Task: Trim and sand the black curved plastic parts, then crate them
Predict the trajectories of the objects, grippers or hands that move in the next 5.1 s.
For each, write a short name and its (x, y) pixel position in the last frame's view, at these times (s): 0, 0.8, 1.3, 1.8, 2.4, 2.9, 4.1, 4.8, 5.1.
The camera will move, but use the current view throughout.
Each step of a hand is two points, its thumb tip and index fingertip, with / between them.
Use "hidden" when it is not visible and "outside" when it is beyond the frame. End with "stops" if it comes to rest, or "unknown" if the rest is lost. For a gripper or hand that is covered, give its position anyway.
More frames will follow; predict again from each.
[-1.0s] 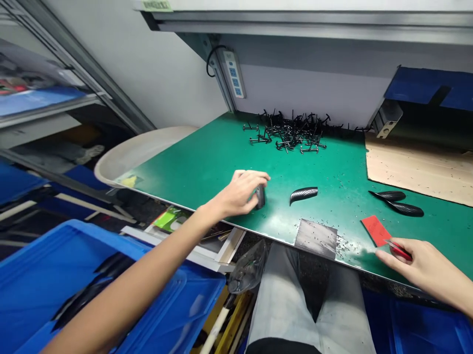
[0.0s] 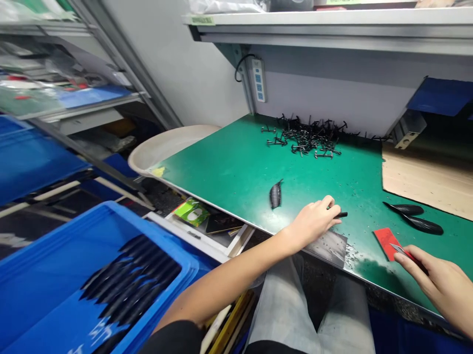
black curved plastic part: (338, 213) (365, 286) (341, 209) (335, 204) stops
black curved plastic part: (423, 225) (423, 225) (423, 221) (396, 236) (335, 271) (368, 300) (408, 333) (422, 317) (451, 268)
red utility knife: (411, 270) (386, 299) (461, 229) (439, 245) (398, 274) (392, 303) (444, 338) outside outside
left hand: (337, 223)/(330, 217) (355, 283)/(341, 279) (339, 221)/(341, 227) (363, 226)/(366, 228) (350, 263)/(349, 280) (380, 294)/(363, 314) (406, 314)/(389, 324) (420, 304)/(404, 328) (442, 249)/(418, 238)

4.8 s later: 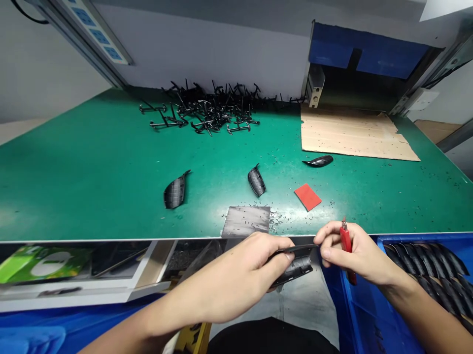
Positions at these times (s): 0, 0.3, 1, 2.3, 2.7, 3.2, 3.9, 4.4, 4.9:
black curved plastic part: (175, 191) (175, 191) (175, 191) (175, 191) (175, 191) (175, 191) (182, 177) (196, 250) (197, 270)
black curved plastic part: (295, 265) (336, 206) (343, 184) stops
black curved plastic part: (319, 161) (319, 161) (318, 219) (306, 260) (312, 259) (372, 180) (345, 193) stops
red utility knife: (347, 246) (381, 212) (375, 221) (362, 258) (350, 259) (419, 203) (309, 169) (284, 169) (284, 169)
red sanding pad: (307, 197) (307, 197) (307, 197) (307, 197) (307, 197) (307, 197) (307, 197) (310, 200) (260, 242)
left hand: (296, 253)/(289, 279) (330, 193)/(318, 189) (324, 213)/(315, 228) (301, 246)/(300, 272) (300, 248)/(301, 270) (278, 196)/(272, 170) (191, 183)/(179, 185) (151, 263)/(182, 250) (170, 251)/(196, 260)
right hand: (316, 256)/(314, 247) (348, 211)/(352, 214) (362, 226)/(354, 224) (323, 258)/(323, 249) (317, 260)/(328, 262) (382, 191)/(387, 194) (297, 159)/(301, 162) (299, 210)/(316, 207) (255, 220)/(237, 238)

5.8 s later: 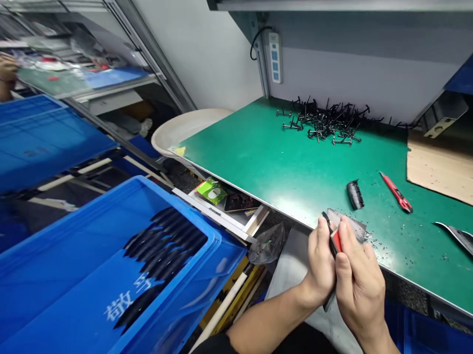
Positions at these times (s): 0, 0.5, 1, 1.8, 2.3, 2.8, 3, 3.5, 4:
black curved plastic part: (330, 239) (325, 230) (323, 231) (330, 238) (329, 235) (329, 233) (330, 234) (339, 229) (337, 232)
red sanding pad: (336, 241) (330, 236) (333, 249) (339, 237) (348, 235) (340, 230) (342, 233) (344, 228) (415, 258)
left hand: (321, 212)/(326, 239) (319, 207)/(329, 233) (311, 201)/(318, 229) (319, 208)/(327, 239) unknown
right hand: (335, 266)/(342, 239) (330, 259)/(337, 231) (336, 258)/(343, 224) (341, 254)/(346, 224) (344, 266)/(351, 234) (339, 266)/(348, 236) (339, 267)/(348, 236) (344, 265)/(353, 235) (408, 282)/(415, 247)

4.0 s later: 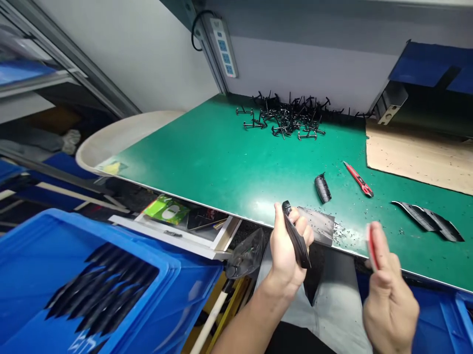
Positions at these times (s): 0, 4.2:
black curved plastic part: (322, 188) outside
left hand: (277, 203)/(292, 225) outside

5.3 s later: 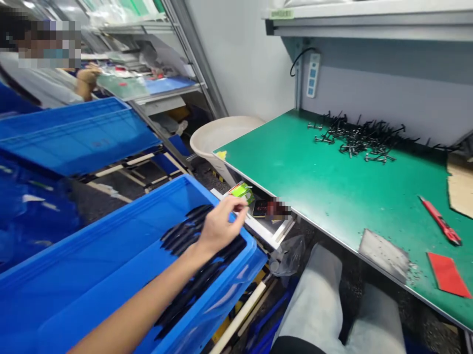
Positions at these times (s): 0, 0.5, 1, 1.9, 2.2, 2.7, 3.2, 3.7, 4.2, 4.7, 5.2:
red utility knife: (441, 221) (441, 221) (433, 208) (446, 217) stops
left hand: (244, 208)/(245, 207) (417, 181)/(423, 179) (419, 194)/(423, 192) (419, 198)/(417, 199) stops

